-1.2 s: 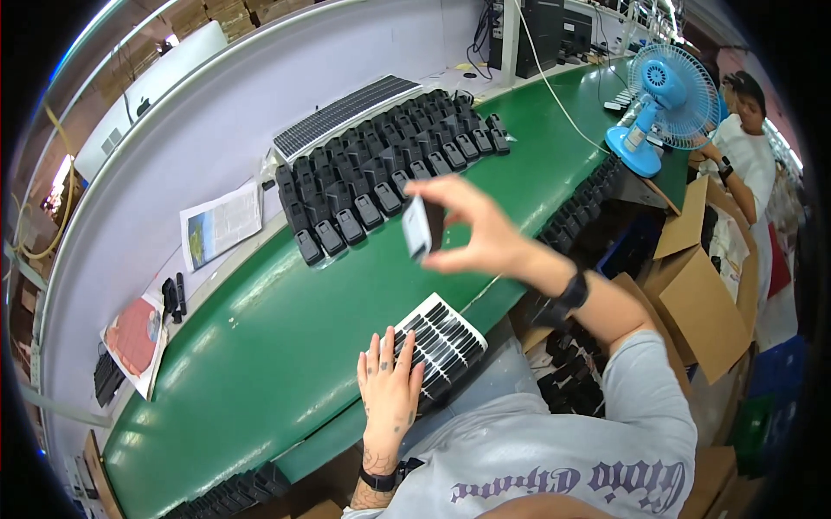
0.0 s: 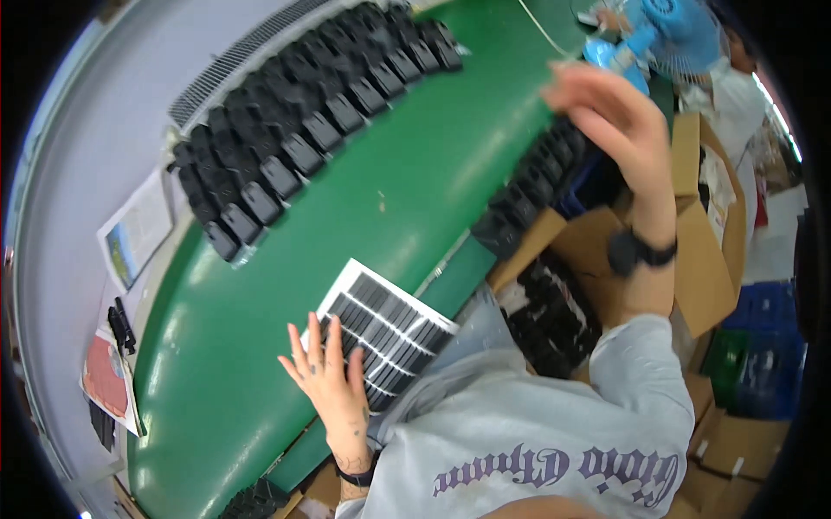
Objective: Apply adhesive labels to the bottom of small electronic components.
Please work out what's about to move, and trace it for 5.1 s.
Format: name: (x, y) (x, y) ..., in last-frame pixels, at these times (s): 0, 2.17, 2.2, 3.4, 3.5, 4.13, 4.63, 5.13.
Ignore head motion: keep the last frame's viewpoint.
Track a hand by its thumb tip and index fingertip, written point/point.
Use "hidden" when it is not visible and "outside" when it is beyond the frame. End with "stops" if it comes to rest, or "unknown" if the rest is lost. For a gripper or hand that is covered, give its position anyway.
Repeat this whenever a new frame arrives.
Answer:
black charging dock with grey base: hidden hidden hidden (350, 370) (335, 379) (318, 386) (319, 368) hidden
black adhesive strip: hidden hidden hidden hidden hidden (331, 327) (365, 377) (352, 392)
left hand: (358, 351)/(339, 318) (367, 361)/(368, 354) (368, 362)/(369, 355) (337, 374)/(344, 337) (313, 380)/(329, 348) (291, 397)/(285, 345) (291, 391)/(284, 342) unknown
right hand: (576, 108)/(556, 71) (507, 310)/(513, 307) (505, 308)/(511, 306) (370, 366)/(342, 342) (367, 334)/(350, 316) (343, 323)/(339, 313) (374, 371)/(368, 347) (363, 387)/(358, 364)

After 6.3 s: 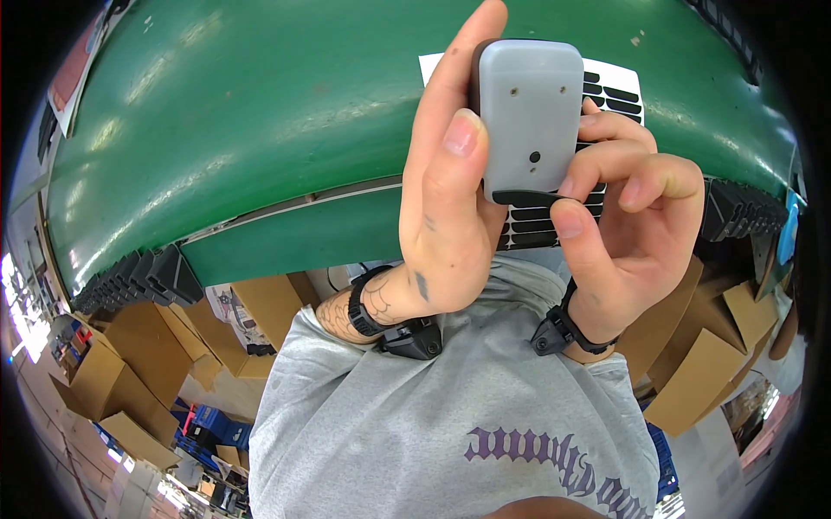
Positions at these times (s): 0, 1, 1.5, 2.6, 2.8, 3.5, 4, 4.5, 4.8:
black charging dock with grey base: hidden hidden hidden (534, 124) (537, 131) (541, 81) (501, 124) (534, 142) (555, 156)
black adhesive strip: (526, 199) (526, 193) (538, 185) (513, 185) (517, 191) (480, 49) (476, 60) (532, 80) (549, 89)
black adhesive strip: hidden hidden hidden hidden hidden hidden (572, 82) (645, 226) (596, 249)
right hand: (552, 206)/(626, 185) (554, 194)/(623, 188) (551, 186)/(618, 176) (533, 163)/(569, 56) (531, 159)/(575, 61) (579, 142)/(611, 73) (595, 97)/(601, 82) (642, 233)/(683, 235) (625, 264)/(669, 170)

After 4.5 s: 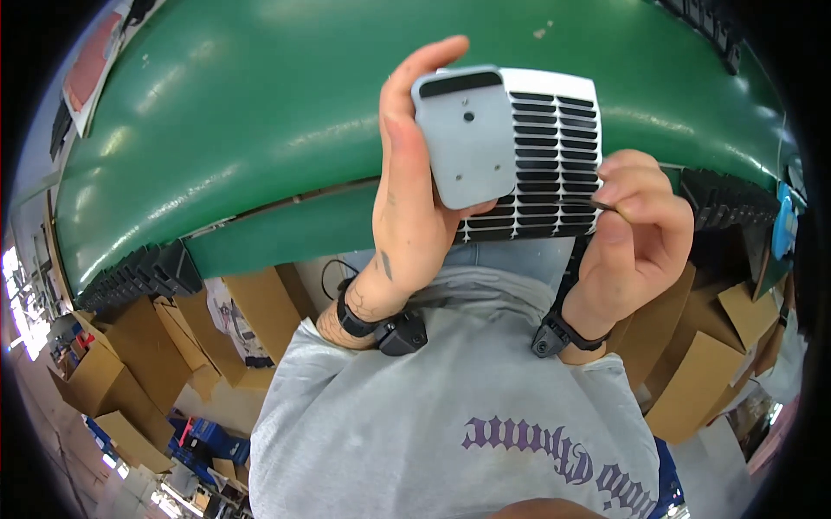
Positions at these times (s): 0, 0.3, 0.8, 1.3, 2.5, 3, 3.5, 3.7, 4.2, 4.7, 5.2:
black charging dock with grey base: (466, 136) (489, 141) (501, 148) (508, 149) (510, 153) (510, 153) (514, 149) (489, 154) (490, 166) stops
black adhesive strip: (460, 84) (471, 89) (494, 99) (500, 99) (506, 102) (509, 102) (517, 103) (495, 105) (508, 108) stops
black adhesive strip: (587, 202) (535, 226) (504, 228) (500, 226) (501, 223) (500, 220) (502, 214) (497, 212) (503, 228) (504, 231) (490, 219)
left hand: (373, 109)/(441, 49) (406, 69)/(461, 42) (393, 97)/(446, 52) (399, 114)/(442, 63) (397, 141)/(427, 74) (415, 141)/(438, 73) (407, 158)/(431, 77) (426, 135)/(452, 60) (482, 149)/(475, 57) (549, 250)/(471, 60) (541, 224)/(472, 59)
right hand: (587, 211)/(627, 206) (565, 238)/(600, 144) (527, 240)/(580, 153) (517, 245)/(573, 173) (517, 232)/(579, 170) (520, 237)/(562, 184) (522, 219)/(563, 172) (499, 233)/(583, 123) (482, 233)/(534, 85) (489, 224)/(537, 89) (493, 211)/(530, 88)

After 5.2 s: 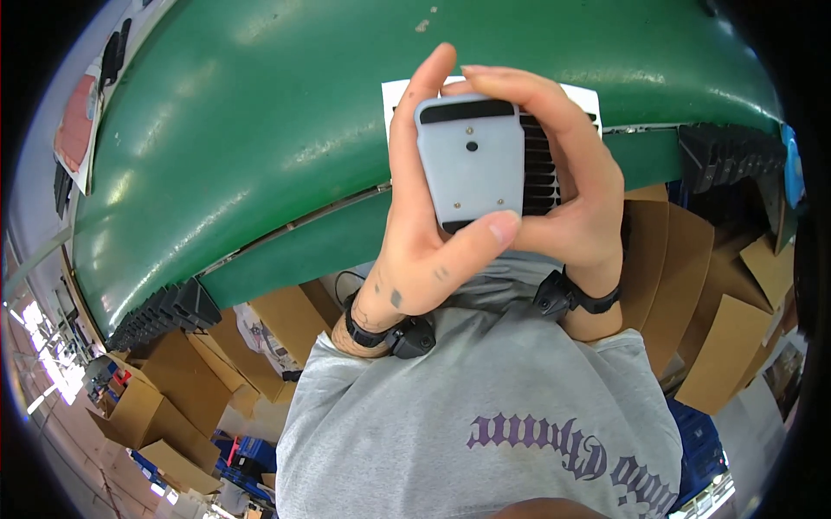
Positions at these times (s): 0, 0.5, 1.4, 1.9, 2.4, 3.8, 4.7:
black adhesive strip: (467, 110) (451, 115) hidden hidden hidden hidden hidden
black adhesive strip: (465, 226) (480, 216) hidden hidden hidden hidden hidden
left hand: (513, 226)/(423, 62) (467, 198)/(424, 84) (396, 151)/(416, 82) (418, 159)/(429, 89) (408, 169)/(421, 99) (361, 159)/(342, 84) (263, 208)/(309, 132)
right hand: (473, 214)/(482, 80) (464, 229)/(463, 95) unknown

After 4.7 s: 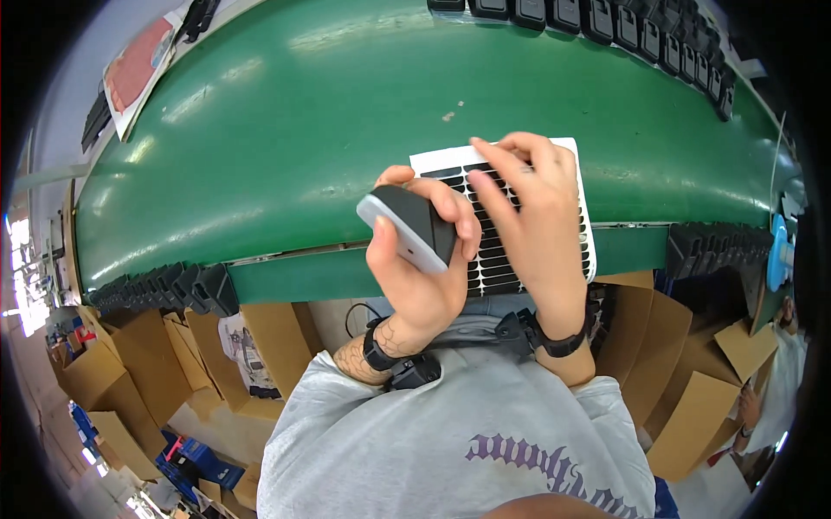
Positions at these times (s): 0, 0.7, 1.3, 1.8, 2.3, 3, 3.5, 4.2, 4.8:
black charging dock with grey base: (409, 228) (439, 207) (487, 215) (490, 213) (486, 212) (481, 214) (483, 213) (485, 219) (490, 214)
black adhesive strip: hidden (539, 203) (495, 272) (497, 267) (495, 267) (495, 264) (499, 263) (486, 266) (483, 262)
left hand: (352, 218)/(405, 171) (362, 208)/(403, 131) (407, 208)/(438, 145) (411, 215)/(439, 148) (416, 221)/(443, 150) (416, 229)/(442, 151) (422, 237)/(446, 150) (434, 195)/(469, 139) (514, 248)/(464, 136)
right hand: (491, 178)/(491, 150) (550, 205)/(559, 192) (510, 278)/(547, 245) (512, 274)/(549, 249) (508, 272)/(547, 250) (509, 269)/(546, 255) (519, 265)/(536, 255) (482, 293)/(544, 150) (490, 247)/(503, 156)

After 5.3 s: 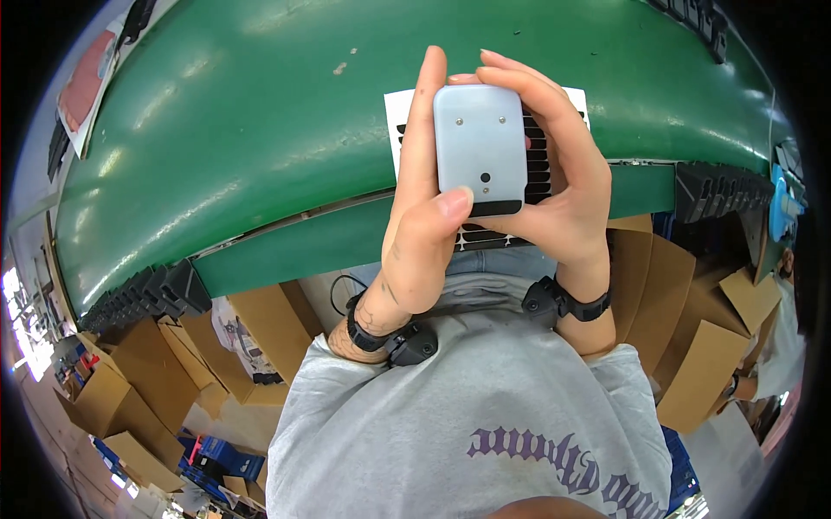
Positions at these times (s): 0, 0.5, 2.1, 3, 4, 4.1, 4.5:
black charging dock with grey base: (480, 149) (491, 166) (466, 193) hidden (456, 198) (456, 196) (476, 195)
black adhesive strip: (488, 208) (489, 210) (464, 144) hidden (454, 154) (455, 152) (476, 149)
left hand: (478, 190)/(424, 67) (463, 169)/(423, 71) (344, 149)/(499, 98) unknown
right hand: (465, 194)/(487, 77) (477, 200)/(487, 86) (518, 262)/(563, 213) (514, 254)/(561, 214) (514, 260)/(573, 222) unknown

